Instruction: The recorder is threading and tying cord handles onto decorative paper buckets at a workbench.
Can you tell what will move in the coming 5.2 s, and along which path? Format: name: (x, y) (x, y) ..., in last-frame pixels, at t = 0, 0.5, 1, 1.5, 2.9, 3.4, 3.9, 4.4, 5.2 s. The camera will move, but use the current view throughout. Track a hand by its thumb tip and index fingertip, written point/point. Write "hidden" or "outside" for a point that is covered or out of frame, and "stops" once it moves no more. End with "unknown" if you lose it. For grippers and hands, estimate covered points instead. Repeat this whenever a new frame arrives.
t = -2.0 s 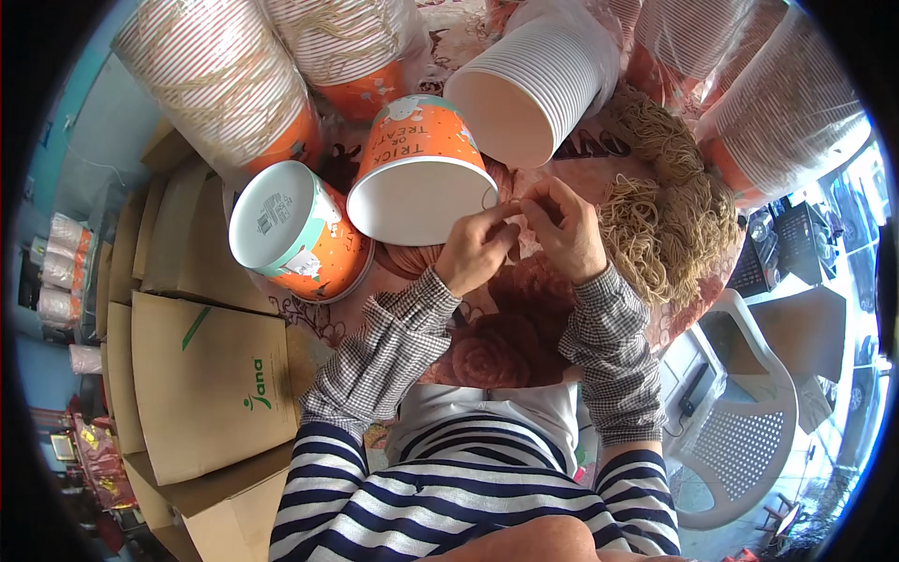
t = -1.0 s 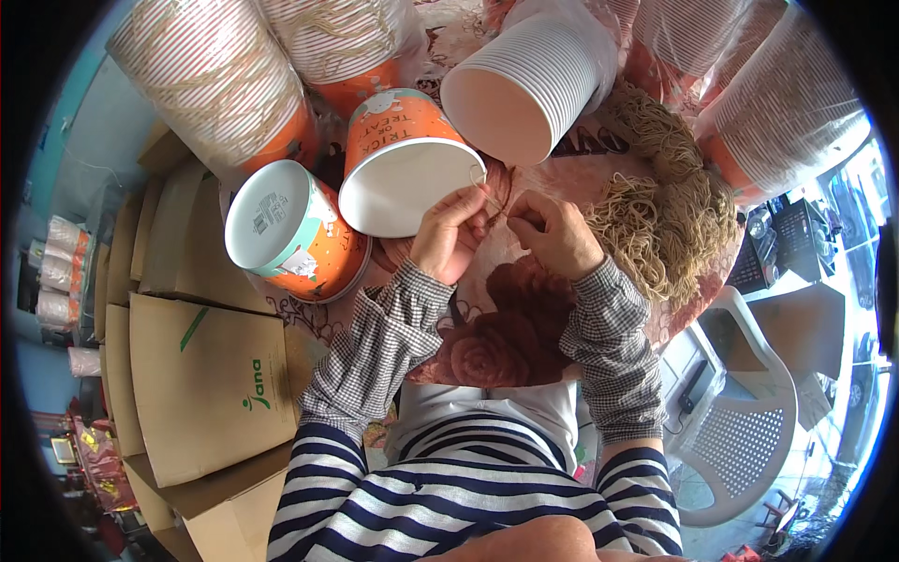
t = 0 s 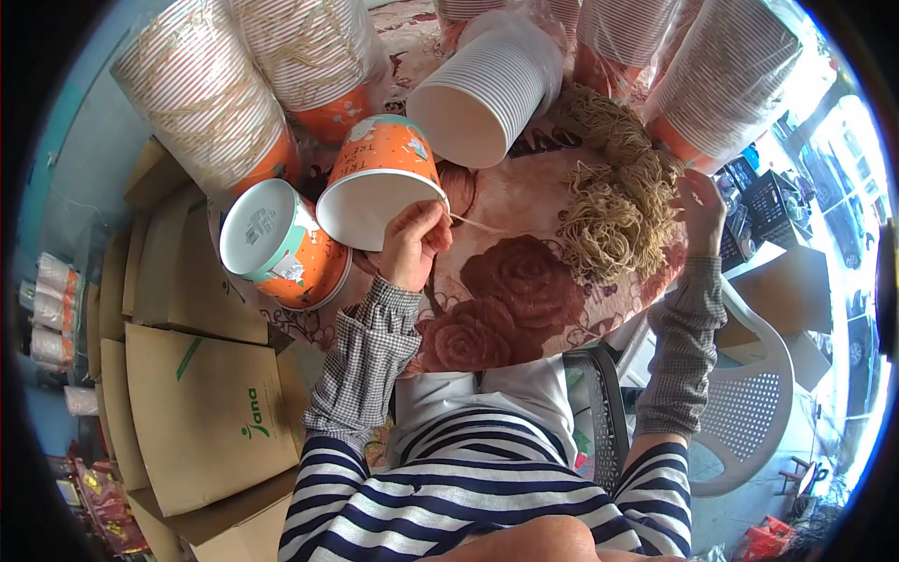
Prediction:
orange trick-or-treat paper bucket: (381, 183) (424, 195) (443, 205) (482, 279) (427, 276) stops
tan cord handle: (475, 223) (492, 279) (508, 312) (433, 400) (416, 387) (430, 383) (429, 384) (425, 380) (357, 295)
left hand: (435, 204)/(443, 210) (463, 255)/(475, 257) (471, 274)/(482, 276) (392, 293)/(401, 300) (445, 431)/(439, 424) (450, 428)/(441, 424) (436, 421)/(441, 416) (453, 422)/(440, 422) (522, 389)/(529, 351)
right hand: (678, 178)/(679, 168) (490, 297)/(489, 282) (498, 328)/(497, 325) (452, 427)/(440, 414) (456, 443)/(450, 416) (461, 430)/(457, 419) (465, 425)/(467, 415) (464, 429)/(468, 417) (423, 85)/(401, 92)

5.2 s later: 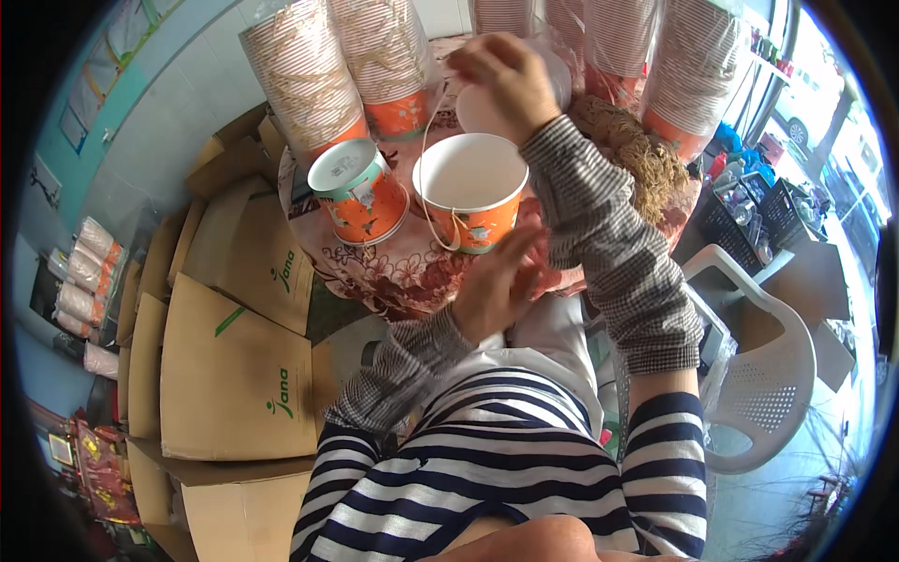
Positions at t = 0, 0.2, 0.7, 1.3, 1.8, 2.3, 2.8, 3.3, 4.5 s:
orange trick-or-treat paper bucket: (471, 192) (464, 187) (458, 209) (453, 198) stops
tan cord handle: (423, 171) (465, 152) (453, 191) (462, 201) (470, 226) (473, 218) (489, 197) (471, 197) (502, 182)
left hand: (537, 270)/(538, 225) (507, 233)/(496, 192) (406, 189)/(408, 189) (468, 230)/(464, 222) (484, 247)/(474, 263) (480, 244)/(473, 241) (480, 217)/(483, 201) (468, 218)/(473, 202) (472, 218)/(481, 198)
right hand: (468, 56)/(457, 62) (526, 70)/(519, 74) (505, 197)/(502, 191) (515, 220)/(513, 220) (502, 258)/(504, 254) (506, 244)/(505, 238) (499, 246)/(502, 239) (478, 271)/(480, 262) (531, 232)/(531, 229)

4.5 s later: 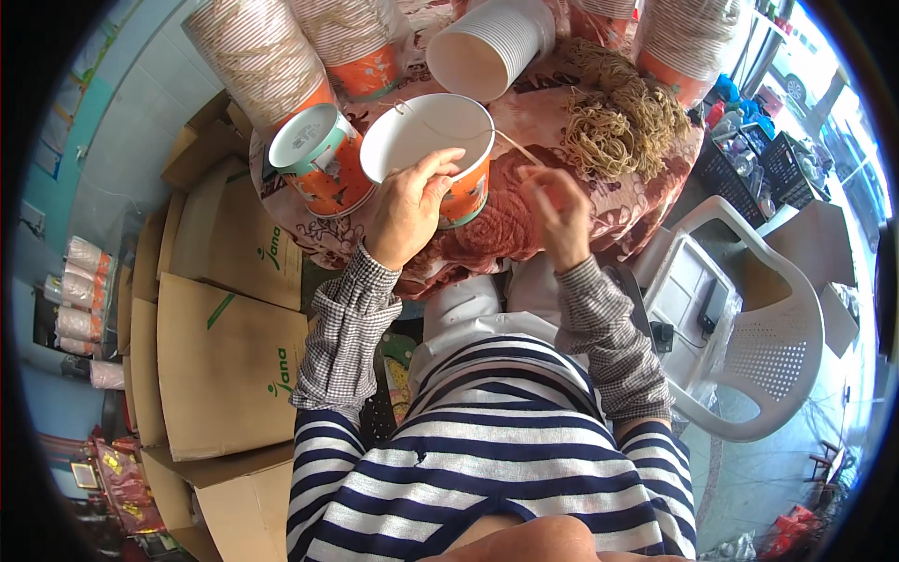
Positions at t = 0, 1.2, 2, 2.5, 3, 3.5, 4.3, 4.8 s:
tan cord handle: (485, 132) (450, 139) (442, 142) (435, 139) (446, 126) (435, 152) (434, 156) (423, 140)
left hand: (451, 177)/(459, 152) (453, 183)/(447, 186) (428, 138)/(420, 134) (439, 149)/(433, 135) (459, 151)/(453, 157) (440, 157)/(449, 160) (425, 165)/(427, 158) (433, 177)/(429, 160)
right hand: (521, 187)/(521, 183) (472, 200)/(472, 196) (445, 151)/(437, 145) (448, 131)/(450, 131) (457, 134)/(462, 143) (481, 140)/(475, 127) (481, 145)/(494, 142) (426, 162)/(441, 155)

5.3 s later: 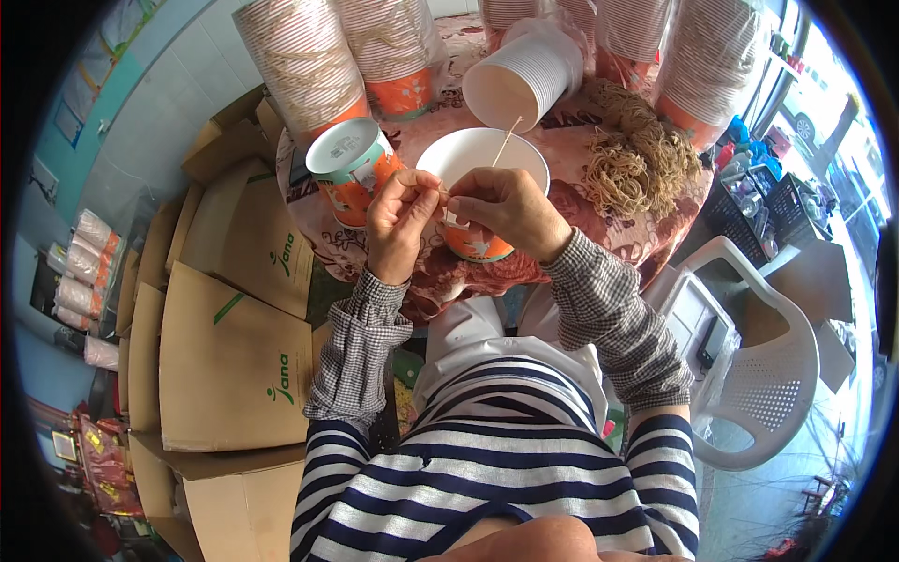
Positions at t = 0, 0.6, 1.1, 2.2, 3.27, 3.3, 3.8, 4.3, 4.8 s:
tan cord handle: (494, 163) (487, 161) (489, 159) (487, 171) (465, 177) (465, 178) (510, 147) (520, 161) (522, 174)
left hand: (432, 185)/(435, 180) (434, 190)/(431, 184) (439, 202)/(438, 191) (438, 227)/(437, 223) (456, 199)/(454, 200) (454, 200)/(451, 201) (482, 220)/(476, 218) (489, 201)/(485, 204) (487, 213)/(481, 207)
right hand: (455, 203)/(457, 208) (452, 207)/(454, 207) (462, 202)/(459, 192) (471, 205)/(468, 194) (474, 167)/(470, 150) (479, 157)/(475, 140) (521, 105)/(522, 95) (530, 201)/(536, 193) (533, 167)/(542, 162)

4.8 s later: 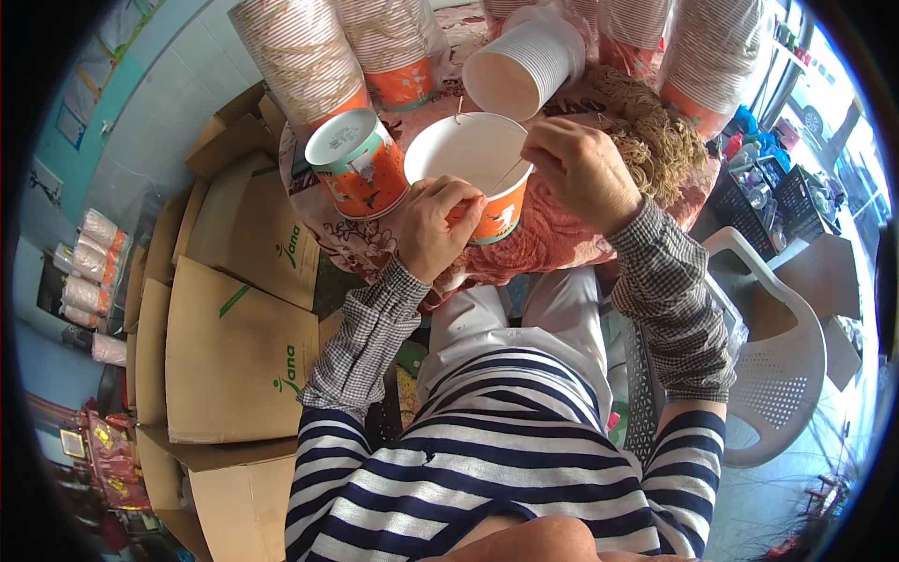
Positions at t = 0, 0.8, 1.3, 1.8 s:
orange trick-or-treat paper bucket: (471, 177) (404, 126) (348, 145) (358, 157)
tan cord handle: (517, 162) (400, 199) (363, 215) (361, 219)
left hand: (484, 202)/(478, 196) (352, 169)/(352, 166) (345, 199)/(351, 194) (325, 175)/(312, 160)
right hand: (529, 154)/(538, 149) (544, 217)/(535, 211) (547, 194)/(538, 192) (548, 197)/(539, 195)

